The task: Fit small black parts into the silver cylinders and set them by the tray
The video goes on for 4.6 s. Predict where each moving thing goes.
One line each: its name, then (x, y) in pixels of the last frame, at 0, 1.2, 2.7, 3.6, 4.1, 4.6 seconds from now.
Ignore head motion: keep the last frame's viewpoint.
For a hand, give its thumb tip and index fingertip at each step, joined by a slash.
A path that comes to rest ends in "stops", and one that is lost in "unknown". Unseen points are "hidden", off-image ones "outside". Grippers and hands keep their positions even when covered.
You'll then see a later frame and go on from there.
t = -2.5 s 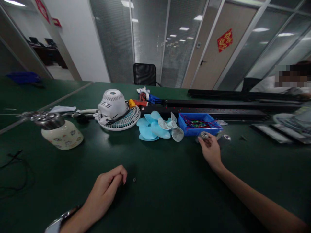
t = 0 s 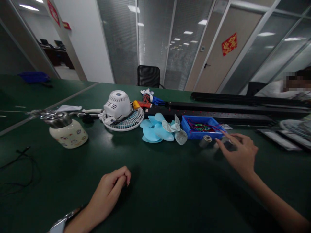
silver metal cylinder: hidden (149, 182) (164, 158) (206, 156) (223, 144) (222, 143)
left hand: (126, 173)/(127, 187) (141, 183)/(145, 164) (125, 167)/(129, 174) (126, 171)/(121, 186) stops
right hand: (219, 141)/(223, 132) (144, 198)/(146, 178) (165, 149)/(156, 155) (202, 159)/(205, 149) (218, 145)/(222, 140) (173, 178)/(166, 164)

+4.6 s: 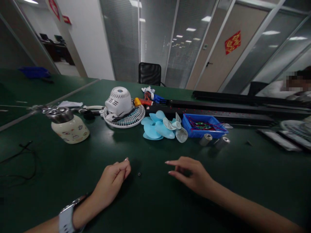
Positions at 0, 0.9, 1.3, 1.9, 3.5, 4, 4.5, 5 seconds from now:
silver metal cylinder: (206, 140) (206, 140) (206, 140) (206, 140) (206, 140) (206, 140) (170, 173) (147, 193)
small black ring part: (139, 174) (209, 134) (209, 134) (209, 134) hidden hidden hidden hidden
left hand: (129, 166)/(124, 180) (127, 165)/(124, 180) (128, 165)/(124, 180) (128, 166)/(124, 180) (128, 167)/(124, 181) (129, 167)/(124, 180) (136, 173)/(144, 173) (144, 189)/(150, 186)
right hand: (174, 174)/(168, 161) (212, 134)/(211, 133) (212, 135)/(211, 134) (211, 135)/(211, 135) (223, 134)/(224, 130) (204, 142)/(212, 138) (170, 182)/(171, 168) (144, 208)/(150, 187)

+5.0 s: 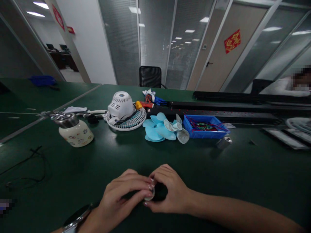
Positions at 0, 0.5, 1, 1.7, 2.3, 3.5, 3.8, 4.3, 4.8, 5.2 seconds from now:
silver metal cylinder: (150, 193) (169, 169) (170, 160) (171, 159) (181, 154) (201, 140) stops
silver metal cylinder: (225, 143) (225, 143) (225, 143) (225, 143) (225, 143) (225, 143) (225, 143) (226, 143) (227, 142) (210, 165)
small black ring part: hidden hidden (141, 175) (141, 175) (141, 175) (138, 175) (200, 135) (202, 135) hidden hidden
left hand: (147, 189)/(152, 186) (141, 175)/(141, 156) (133, 161)/(138, 159) (135, 162)/(138, 165) (135, 162)/(138, 166) (133, 161)/(131, 157) (134, 162)/(132, 158) (135, 162)/(133, 159) (135, 163)/(134, 160) (137, 167)/(136, 161)
right hand: (148, 208)/(153, 188) (166, 177)/(169, 169) (171, 153)/(163, 161) (171, 154)/(163, 158) (177, 160)/(177, 148) (140, 179)/(138, 172) (200, 138)/(198, 136) (205, 136)/(202, 135) (220, 143)/(227, 134) (206, 171)/(207, 158)

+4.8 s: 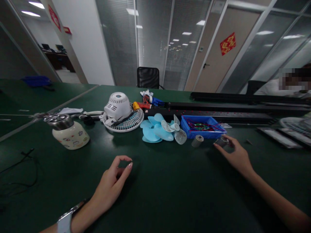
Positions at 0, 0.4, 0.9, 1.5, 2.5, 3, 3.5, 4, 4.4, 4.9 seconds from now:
silver metal cylinder: (222, 142) (206, 165) (147, 185) (155, 182) (171, 157) (168, 163) (177, 164) (224, 144) (221, 144) (221, 144)
left hand: (131, 165)/(130, 162) (133, 170)/(132, 163) (144, 186)/(144, 167) (138, 175)/(132, 169) (137, 172)/(139, 171) (134, 169)/(137, 165) (127, 173)/(128, 186) (127, 177)/(126, 190) stops
right hand: (216, 143)/(223, 134) (203, 171)/(203, 158) (143, 202)/(142, 174) (152, 194)/(149, 176) (173, 148)/(162, 155) (164, 171)/(162, 156) (176, 171)/(174, 156) (219, 146)/(222, 141) (217, 149)/(232, 136) (144, 184)/(136, 185)

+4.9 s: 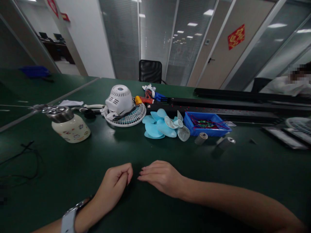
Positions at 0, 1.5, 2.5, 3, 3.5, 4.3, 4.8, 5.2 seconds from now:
silver metal cylinder: (201, 138) (201, 138) (150, 187) (151, 186) (165, 176) (176, 162) (178, 163) (197, 149)
left hand: (129, 173)/(127, 185) (131, 172)/(132, 185) (145, 201)/(164, 194) (143, 194)/(163, 187) (142, 180)/(155, 168) (133, 161)/(137, 158) (133, 162)/(133, 157) (134, 163)/(134, 158)
right hand: (147, 181)/(138, 181) (204, 145)/(209, 129) (153, 202)/(150, 166) (151, 202)/(151, 168) (164, 190)/(163, 167) (179, 155)/(168, 154) (178, 152)/(171, 159) (191, 153)/(196, 145)

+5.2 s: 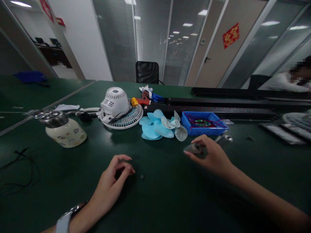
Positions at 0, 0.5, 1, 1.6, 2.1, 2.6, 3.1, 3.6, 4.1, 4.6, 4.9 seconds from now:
silver metal cylinder: (193, 149) (201, 136) stops
silver metal cylinder: (225, 141) (225, 141) (225, 141) hidden hidden hidden (227, 141) (178, 179) (145, 186) (165, 179) (164, 179)
left hand: (130, 165)/(130, 160) (131, 165)/(130, 160) (130, 165)/(129, 159) (131, 165)/(130, 160) (130, 165)/(129, 160) (130, 165)/(130, 160) (131, 166)/(132, 163) (136, 178)/(142, 170) (144, 183)/(151, 181) (139, 177)/(145, 173) (138, 174)/(144, 167)
right hand: (187, 153)/(192, 145) (201, 136)/(202, 132) (157, 168)/(166, 163) (199, 128)/(202, 131) (204, 128)/(207, 129) (219, 133)/(231, 134) (220, 141)/(230, 151) (176, 185)/(180, 179) (142, 196)/(151, 184) (162, 188)/(168, 180) (160, 189)/(163, 174)

